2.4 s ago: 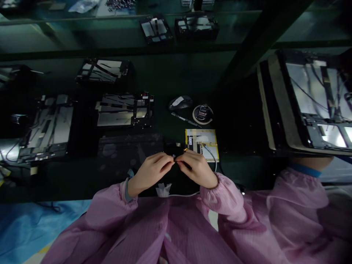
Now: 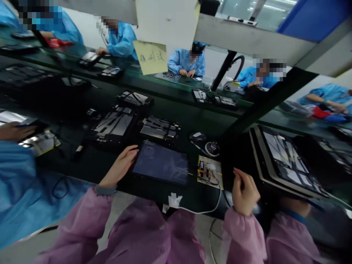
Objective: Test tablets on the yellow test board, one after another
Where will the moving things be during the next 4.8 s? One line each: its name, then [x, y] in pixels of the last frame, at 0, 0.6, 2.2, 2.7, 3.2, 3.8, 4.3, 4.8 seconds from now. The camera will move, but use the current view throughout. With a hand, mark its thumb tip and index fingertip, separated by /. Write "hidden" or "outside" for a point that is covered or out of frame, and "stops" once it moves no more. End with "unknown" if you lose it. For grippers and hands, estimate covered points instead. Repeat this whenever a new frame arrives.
left hand: [137, 151]/[139, 147] [143, 144]/[146, 145] [143, 143]/[146, 145] [142, 147]/[144, 145] stops
right hand: [238, 176]/[233, 169] [175, 187]/[170, 177] unknown

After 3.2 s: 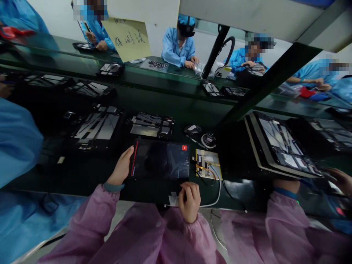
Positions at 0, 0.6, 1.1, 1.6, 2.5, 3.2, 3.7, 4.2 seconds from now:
right hand: [184, 189]/[179, 186] [183, 189]/[179, 186] [184, 188]/[182, 177] [180, 188]/[178, 177] [151, 192]/[146, 182] [162, 172]/[163, 161] [158, 190]/[155, 178] [159, 187]/[158, 176]

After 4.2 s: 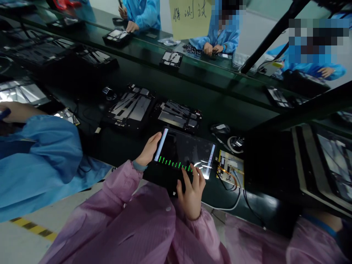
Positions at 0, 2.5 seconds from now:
right hand: [180, 179]/[181, 168] [215, 167]/[212, 164]

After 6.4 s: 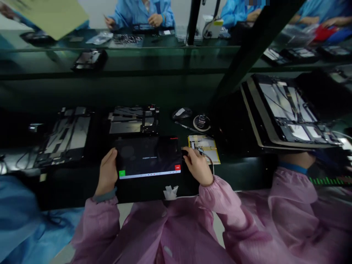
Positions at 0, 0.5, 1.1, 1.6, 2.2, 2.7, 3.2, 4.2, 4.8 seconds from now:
left hand: [118, 153]/[119, 150] [118, 167]/[124, 145] [122, 173]/[125, 144] [123, 174]/[124, 144] [121, 170]/[124, 143] [135, 165]/[114, 140] [116, 153]/[118, 142] [112, 151]/[117, 152] [110, 149]/[118, 147]
right hand: [186, 156]/[182, 149] [186, 153]/[181, 149] [186, 151]/[183, 147] [186, 151]/[183, 148] [185, 150]/[183, 149] [185, 151]/[183, 149] [183, 151]/[182, 149] [212, 151]/[209, 147] [113, 137]/[117, 140]

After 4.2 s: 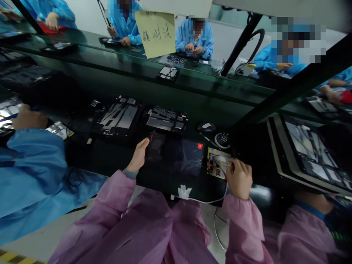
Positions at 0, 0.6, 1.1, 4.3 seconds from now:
left hand: [150, 139]/[151, 142] [149, 138]/[152, 139] [144, 135]/[155, 140] [149, 138]/[151, 137]
right hand: [231, 168]/[228, 164] [153, 129]/[154, 133] [179, 183]/[178, 187] [233, 189]/[222, 180]

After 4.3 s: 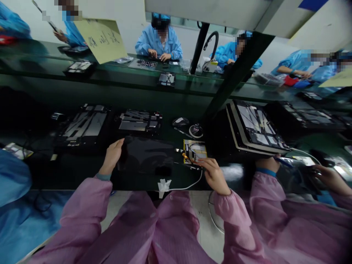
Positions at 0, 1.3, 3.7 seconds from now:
orange flex cable: [188, 158] [186, 158] [197, 172]
left hand: [122, 141]/[126, 140] [187, 171]/[193, 163] unknown
right hand: [207, 170]/[196, 164] [201, 168]/[195, 169] [177, 160]/[169, 158]

